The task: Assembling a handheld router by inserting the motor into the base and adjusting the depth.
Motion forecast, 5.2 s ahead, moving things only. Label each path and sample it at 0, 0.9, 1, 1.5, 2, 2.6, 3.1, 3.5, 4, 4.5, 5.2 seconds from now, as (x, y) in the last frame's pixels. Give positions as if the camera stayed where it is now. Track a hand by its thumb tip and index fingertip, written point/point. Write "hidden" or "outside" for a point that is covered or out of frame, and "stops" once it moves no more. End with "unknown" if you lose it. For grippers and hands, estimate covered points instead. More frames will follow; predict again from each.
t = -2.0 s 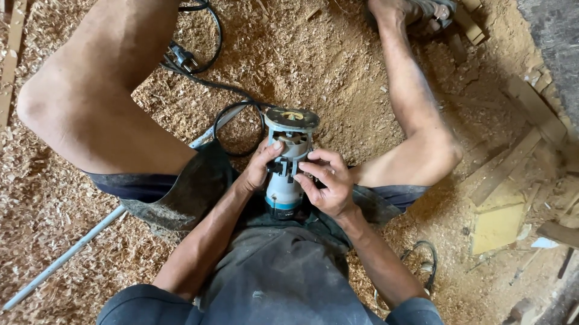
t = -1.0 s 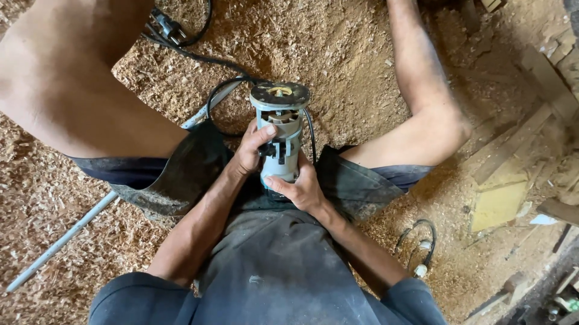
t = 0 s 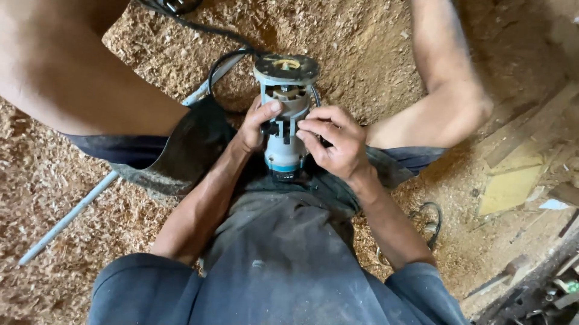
grey and teal handheld trim router: (286, 119) (289, 111) (290, 112) (292, 105) (295, 100) (294, 98) (298, 97) (297, 94) (293, 100) stops
left hand: (283, 108)/(293, 99) (291, 98)/(296, 93) (290, 96)/(295, 92) (291, 86)/(296, 84) (296, 81)/(297, 65) (272, 58)/(278, 61) (289, 115)/(278, 105) (284, 99)/(280, 87) (280, 106)/(272, 112) (288, 106)/(280, 92) (281, 122)/(274, 118)
right hand: (298, 129)/(298, 124) (308, 117)/(292, 106) (308, 118)/(296, 105) (304, 116)/(292, 96) (306, 120)/(294, 98) (307, 121)/(296, 103) (312, 103)/(294, 84) (311, 108)/(297, 89) (309, 120)/(296, 102) (312, 111)/(294, 91) (311, 110)/(293, 90)

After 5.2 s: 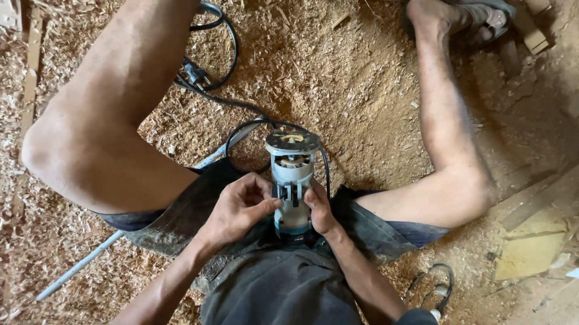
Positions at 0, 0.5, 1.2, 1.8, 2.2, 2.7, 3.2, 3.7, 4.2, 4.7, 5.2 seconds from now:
left hand: (276, 206)/(270, 201) (275, 193)/(278, 193) (304, 183)/(287, 151) (306, 171)/(286, 146) (308, 177)/(295, 158) (308, 181)/(296, 159) (308, 180)/(295, 159) (282, 160)/(274, 147) (274, 195)/(273, 205) (275, 212)/(268, 197) (267, 212)/(268, 217)
right hand: (307, 190)/(294, 167) (307, 189)/(294, 168) (309, 193)/(292, 176) (298, 208)/(288, 180) (289, 210)/(283, 181) (302, 200)/(289, 174) (305, 201)/(291, 178) (306, 196)/(294, 178) (301, 198)/(284, 179) (304, 196)/(286, 179) (306, 198)/(289, 183)

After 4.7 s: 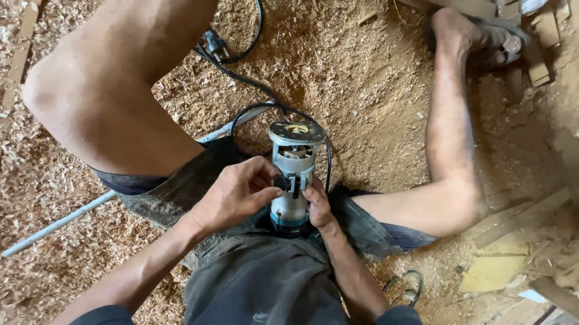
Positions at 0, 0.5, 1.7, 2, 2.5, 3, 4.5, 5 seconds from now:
left hand: (279, 196)/(275, 180) (278, 193)/(275, 199) (276, 192)/(274, 193) (279, 200)/(269, 200) (278, 192)/(272, 184) (278, 178)/(279, 185) (283, 193)/(276, 179) (286, 195)/(265, 159)

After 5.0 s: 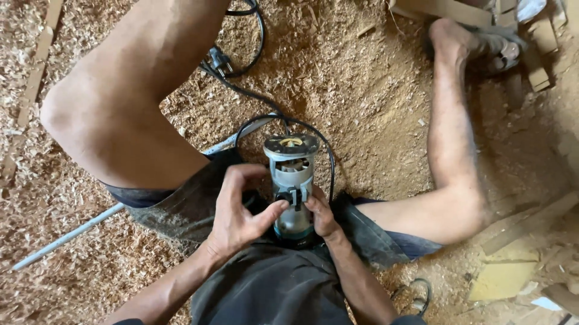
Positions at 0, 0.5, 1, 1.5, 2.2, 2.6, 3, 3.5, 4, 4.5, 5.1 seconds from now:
left hand: (288, 205)/(266, 169) (315, 200)/(271, 148) (316, 201)/(271, 144) (312, 202)/(271, 147) (258, 170)/(271, 203) (273, 181)/(277, 209) (275, 181)/(279, 209) (285, 196)/(276, 214) (282, 196)/(272, 192) (277, 201)/(272, 185) (275, 189)/(270, 194)

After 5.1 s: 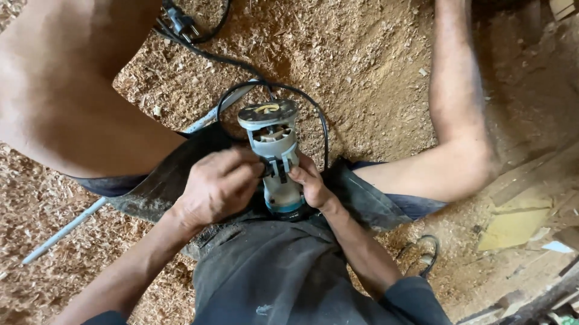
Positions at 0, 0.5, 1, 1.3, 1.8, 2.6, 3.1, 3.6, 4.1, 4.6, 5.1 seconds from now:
grey and teal handheld trim router: (278, 159) (278, 152) (281, 137) (281, 135) (283, 131) (285, 130) (285, 132) (291, 131) (292, 115) (283, 119) (281, 122)
left hand: (262, 168)/(257, 174) (278, 189)/(268, 128) (277, 129)/(282, 127) (266, 138)/(278, 119) (262, 115)/(285, 124) (274, 119)/(281, 105) (266, 123)/(286, 115) (278, 125)/(290, 116) (281, 125)/(274, 112) (272, 121)/(269, 122) (263, 119)/(264, 133)
right hand: (291, 166)/(274, 149) (285, 161)/(272, 133) (284, 153)/(284, 145) (290, 140)/(290, 134) (291, 124)/(288, 127) (293, 129)/(295, 114) (288, 126)/(290, 128) (306, 127)/(308, 127) (302, 122)/(305, 111) (296, 122)/(295, 117) (293, 123)/(291, 115)

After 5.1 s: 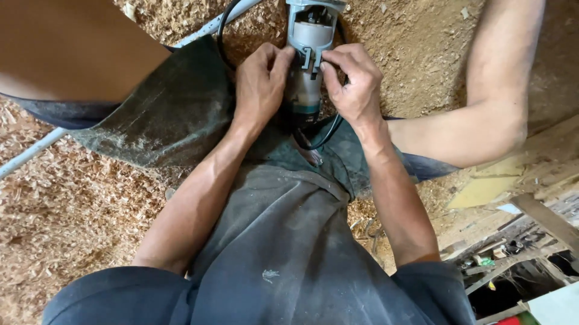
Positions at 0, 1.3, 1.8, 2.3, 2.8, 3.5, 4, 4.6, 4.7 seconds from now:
left hand: (288, 51)/(283, 71) (288, 56)/(286, 55) (288, 48)/(288, 61) (292, 63)/(293, 56) (286, 50)/(290, 52) (295, 58)/(292, 45) (292, 67)/(291, 42) (295, 60)/(288, 39) (295, 51)/(294, 49)

